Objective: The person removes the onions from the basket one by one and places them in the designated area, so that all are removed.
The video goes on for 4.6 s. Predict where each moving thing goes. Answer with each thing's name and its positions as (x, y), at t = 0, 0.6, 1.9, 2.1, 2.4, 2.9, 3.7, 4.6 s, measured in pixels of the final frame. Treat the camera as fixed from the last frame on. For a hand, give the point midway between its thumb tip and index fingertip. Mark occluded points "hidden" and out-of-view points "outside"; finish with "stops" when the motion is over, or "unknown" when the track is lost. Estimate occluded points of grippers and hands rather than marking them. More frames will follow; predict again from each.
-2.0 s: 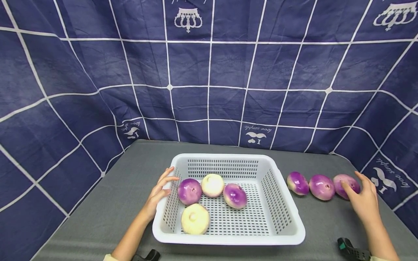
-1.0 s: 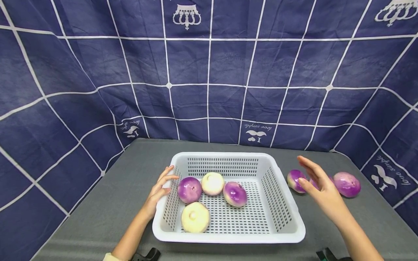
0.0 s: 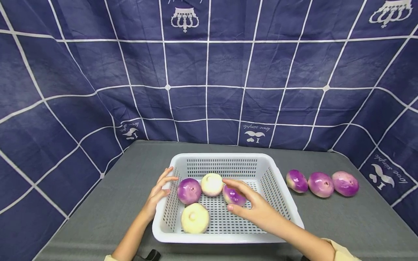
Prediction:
large pale yellow onion: (195, 219) (195, 219) (194, 220) (194, 220) (194, 220) (194, 217) (204, 211) (252, 191)
right hand: (223, 195) (196, 210) (185, 225) (186, 227) (186, 226) (185, 220) (199, 214) (255, 194)

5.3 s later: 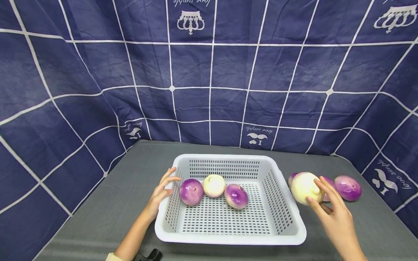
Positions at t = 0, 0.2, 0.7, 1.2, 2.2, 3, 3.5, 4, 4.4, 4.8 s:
large pale yellow onion: (307, 188) (312, 193) (310, 205) stops
right hand: (312, 192) (316, 193) (316, 201) (316, 202) (311, 180) (257, 178) (241, 188) (237, 187) (234, 193) (229, 203)

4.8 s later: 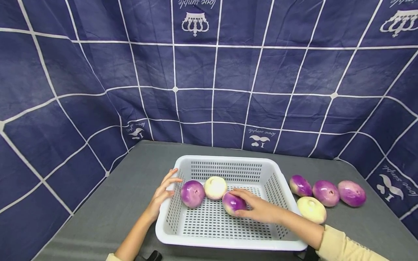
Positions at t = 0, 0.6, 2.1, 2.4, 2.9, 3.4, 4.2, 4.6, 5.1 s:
oval purple onion: (234, 203) (238, 216) (292, 190) (315, 195) (343, 205) (341, 210) (337, 210) stops
right hand: (230, 205) (232, 218) (295, 192) (319, 197) (346, 203) (343, 206) (342, 206) (345, 204) (332, 194)

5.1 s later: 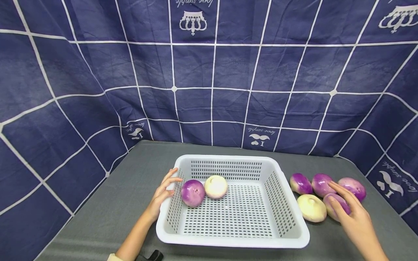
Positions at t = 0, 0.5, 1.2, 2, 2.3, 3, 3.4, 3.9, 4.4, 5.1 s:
white onion with purple tinge: (216, 186) (216, 186) (216, 186) (216, 186) (216, 186) (215, 188) (215, 188) (219, 188) (221, 188) (228, 179)
right hand: (332, 191) (303, 176) (258, 172) (223, 182) (215, 182) (206, 191) (207, 192) (210, 192) (212, 191) (221, 181)

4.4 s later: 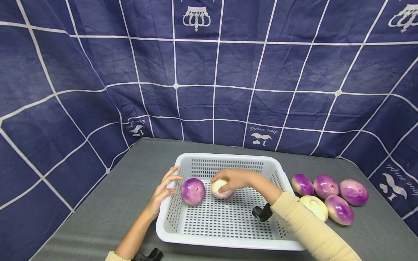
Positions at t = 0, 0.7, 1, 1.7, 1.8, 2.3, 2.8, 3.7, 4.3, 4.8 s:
white onion with purple tinge: (222, 187) (230, 179) (238, 178) (262, 165) (266, 164) (286, 171) (318, 181) (366, 196) (367, 213) (364, 212)
right hand: (213, 190) (222, 180) (231, 180) (259, 163) (263, 163) (284, 171) (318, 181) (368, 192) (369, 205) (370, 206)

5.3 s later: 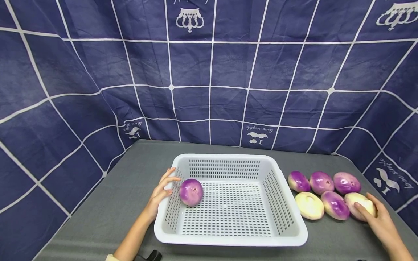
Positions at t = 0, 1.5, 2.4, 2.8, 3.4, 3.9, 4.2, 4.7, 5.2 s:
right hand: (368, 200) (309, 177) (253, 164) (228, 162) (198, 172) (186, 180) (184, 189) (185, 197) (185, 195)

